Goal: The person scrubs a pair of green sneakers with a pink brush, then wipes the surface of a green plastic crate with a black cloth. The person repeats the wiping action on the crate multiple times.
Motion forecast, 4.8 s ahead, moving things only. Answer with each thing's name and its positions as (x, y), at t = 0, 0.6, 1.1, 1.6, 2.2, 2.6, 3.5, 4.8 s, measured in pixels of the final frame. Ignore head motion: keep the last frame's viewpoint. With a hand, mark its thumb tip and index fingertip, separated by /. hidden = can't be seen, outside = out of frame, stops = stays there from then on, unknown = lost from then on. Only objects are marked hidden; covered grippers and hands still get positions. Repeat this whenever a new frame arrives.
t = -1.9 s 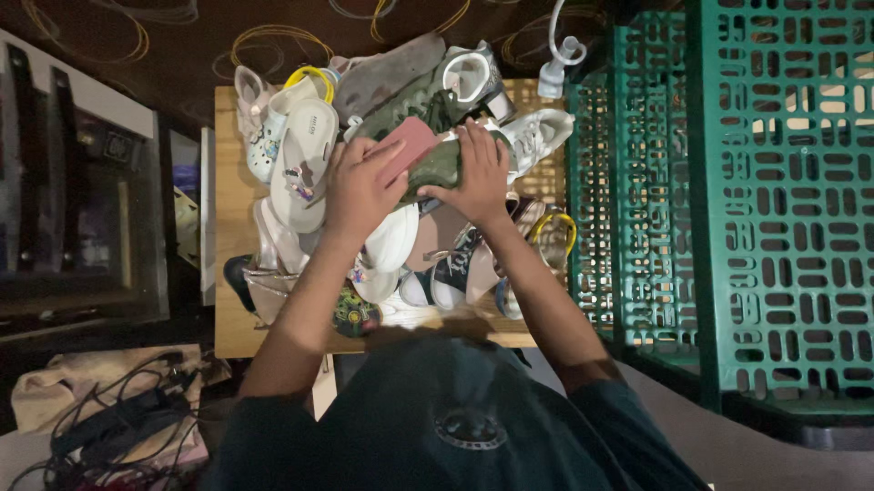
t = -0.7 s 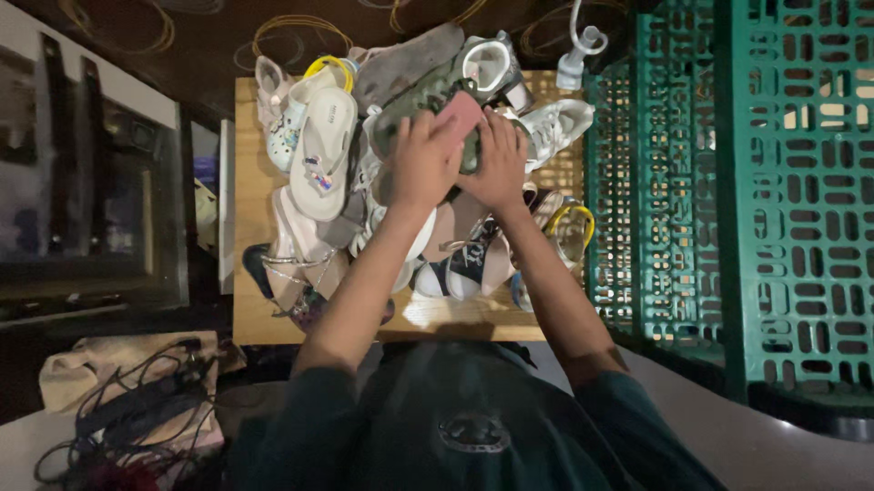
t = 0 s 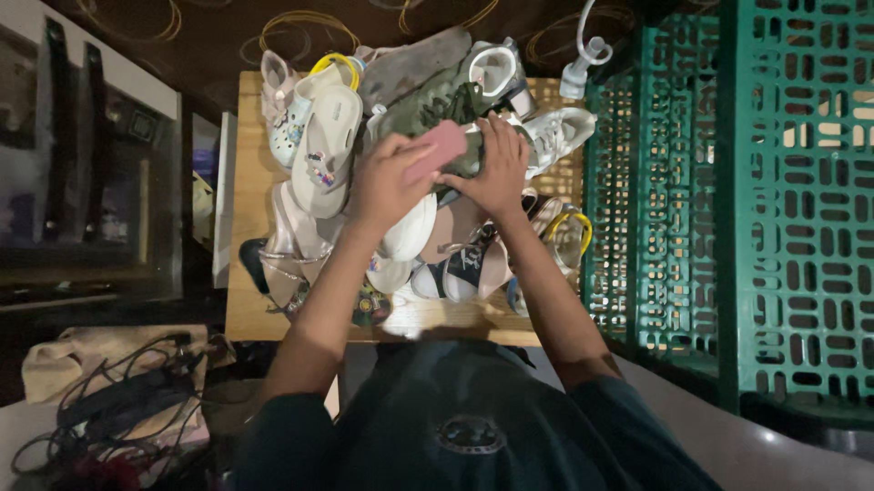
pink scrub brush: (433, 150) (435, 127) (441, 130) (461, 139) (461, 147) (432, 130) (444, 128) (489, 122)
left hand: (435, 179)/(434, 148) (436, 150)/(435, 124) (441, 154)/(438, 126) (461, 164)/(463, 136) (425, 185)/(423, 116) (426, 181)/(412, 135) (427, 179)/(418, 130) (429, 174)/(421, 132)
right hand: (439, 181)/(483, 124) (437, 183)/(485, 122) (436, 184)/(486, 124) (446, 174)/(486, 122) (461, 178)/(471, 129) (441, 158)/(453, 123) (447, 154)/(464, 118) (485, 146)/(502, 113)

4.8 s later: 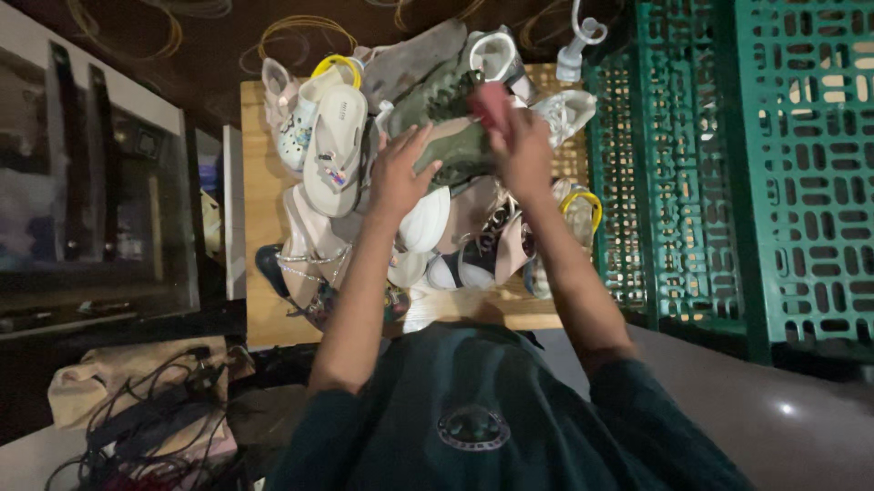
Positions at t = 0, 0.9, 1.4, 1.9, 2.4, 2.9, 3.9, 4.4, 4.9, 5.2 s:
pink scrub brush: (493, 110) (516, 104) (485, 110) (462, 127) (474, 117) (375, 168) (274, 198) (266, 208) stops
left hand: (438, 167)/(428, 126) (440, 169)/(429, 128) (440, 162)/(430, 129) (440, 164)/(428, 128) (437, 167)/(390, 111) (375, 191)/(374, 146) (277, 205)/(252, 193) (289, 188)/(268, 171) (426, 212)/(420, 186) (577, 304)/(584, 280)
right hand: (492, 134)/(506, 100) (509, 125)/(530, 92) (483, 133)/(498, 100) (473, 152)/(483, 116) (476, 145)/(486, 111) (382, 194)/(382, 151) (303, 221)/(302, 175) (301, 222)/(299, 174) (426, 256)/(455, 214) (589, 349)/(643, 338)

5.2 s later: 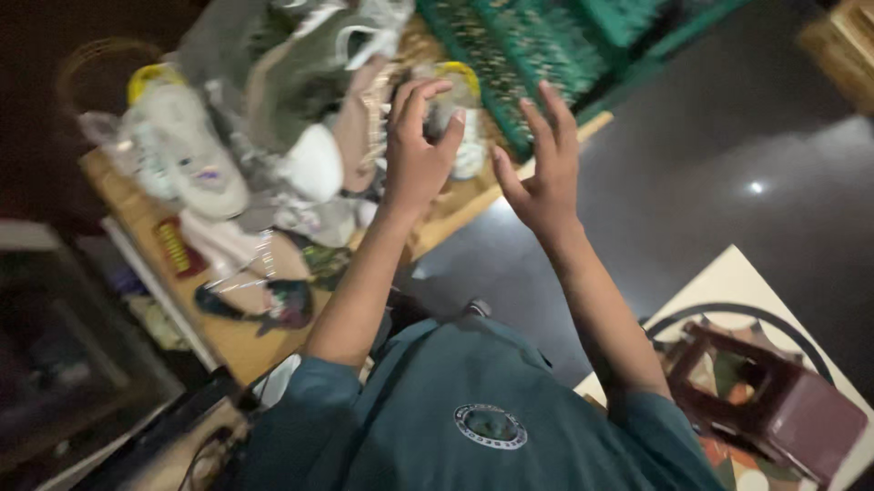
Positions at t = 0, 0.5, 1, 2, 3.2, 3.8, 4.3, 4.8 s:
black plastic rack handle: (683, 10) (683, 10) outside outside outside outside stops
left hand: (459, 116)/(448, 88) (642, 64)/(635, 18) (715, 7)/outside outside outside outside outside outside
right hand: (497, 152)/(523, 103) (653, 120)/(709, 64) (662, 11)/outside (669, 14)/outside outside outside outside outside

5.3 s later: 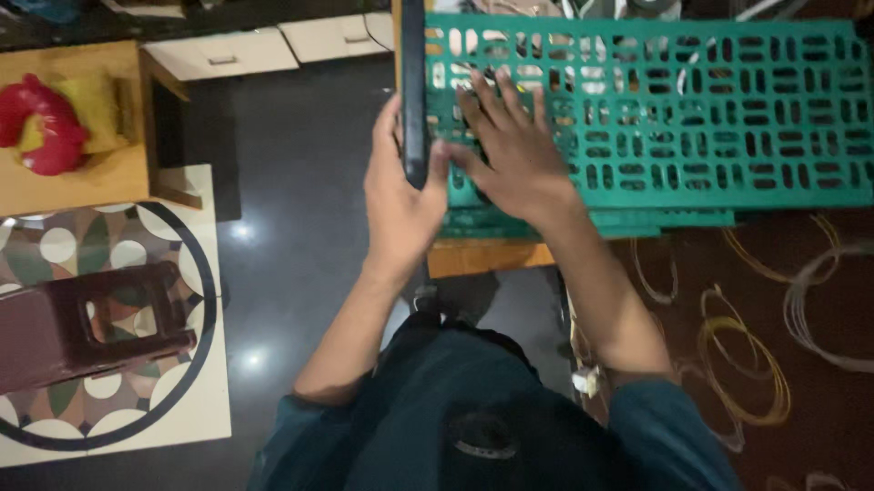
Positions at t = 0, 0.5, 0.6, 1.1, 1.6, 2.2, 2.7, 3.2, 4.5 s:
black plastic rack handle: (414, 85) (423, 76) stops
left hand: (443, 146)/(398, 96) (437, 135)/(403, 88) (436, 135)/(404, 88) (438, 132)/(404, 84) (434, 122)/(402, 75) (431, 118)/(400, 72) (433, 113)/(403, 73) (437, 87)/(437, 79) (437, 89)/(439, 74)
right hand: (449, 153)/(464, 90) (482, 138)/(482, 85) (483, 141)/(481, 90) (475, 136)/(479, 80) (438, 153)/(430, 114) (441, 151)/(428, 106) (437, 149)/(434, 119) stops

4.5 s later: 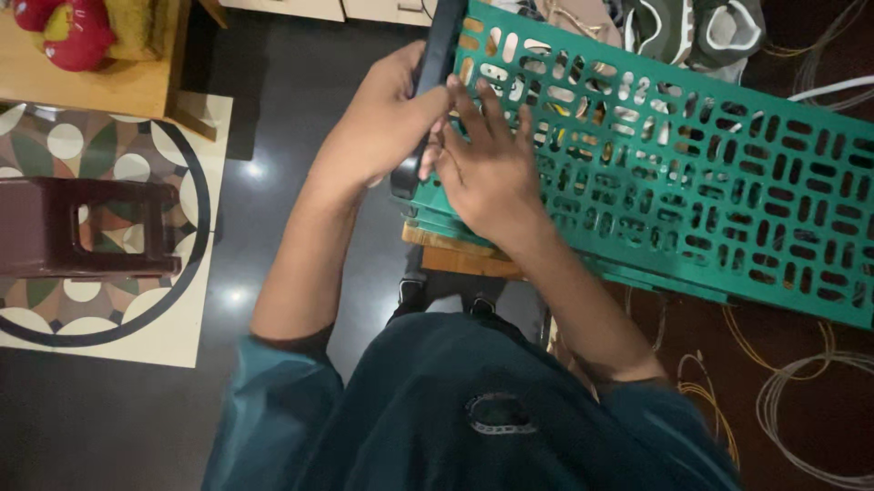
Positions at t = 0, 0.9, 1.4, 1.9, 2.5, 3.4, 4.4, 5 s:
black plastic rack handle: (436, 75) (416, 123) (408, 132) (403, 122) (429, 78) (426, 93) (424, 103) (425, 75)
left hand: (449, 97)/(456, 80) (441, 187)/(408, 141) (439, 183)/(421, 162) (443, 182)/(420, 146) (399, 170)/(372, 61) (445, 52)/(462, 33) outside outside
right hand: (441, 156)/(446, 126) (417, 184)/(387, 162) (414, 165)/(391, 155) (433, 142)/(426, 144) (458, 140)/(481, 41) (447, 161)/(487, 92) (447, 101)/(487, 5) (448, 82)/outside

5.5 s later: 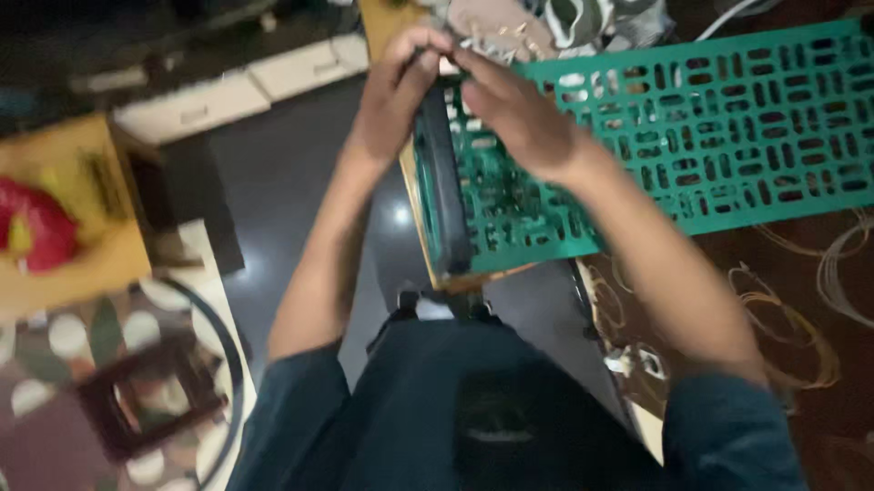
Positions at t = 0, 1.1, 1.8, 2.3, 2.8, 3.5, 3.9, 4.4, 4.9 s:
black plastic rack handle: (442, 170) (403, 115) (399, 115) (402, 100) (402, 100) (420, 100) (434, 117) (351, 129) outside
left hand: (432, 58)/(445, 49) (424, 84)/(440, 43) (406, 82)/(448, 60) (406, 95)/(453, 73) (401, 65)/(421, 75) (492, 104)/(515, 129) (491, 116)/(503, 141) (492, 109)/(504, 133) (464, 1)/(503, 36)
right hand: (460, 97)/(453, 43) (409, 180)/(414, 133) (388, 118)/(420, 81) (389, 81)/(442, 79) (402, 49)/(438, 65) (435, 49)/(409, 59) (430, 58)/(413, 66) (390, 77)/(366, 88) outside

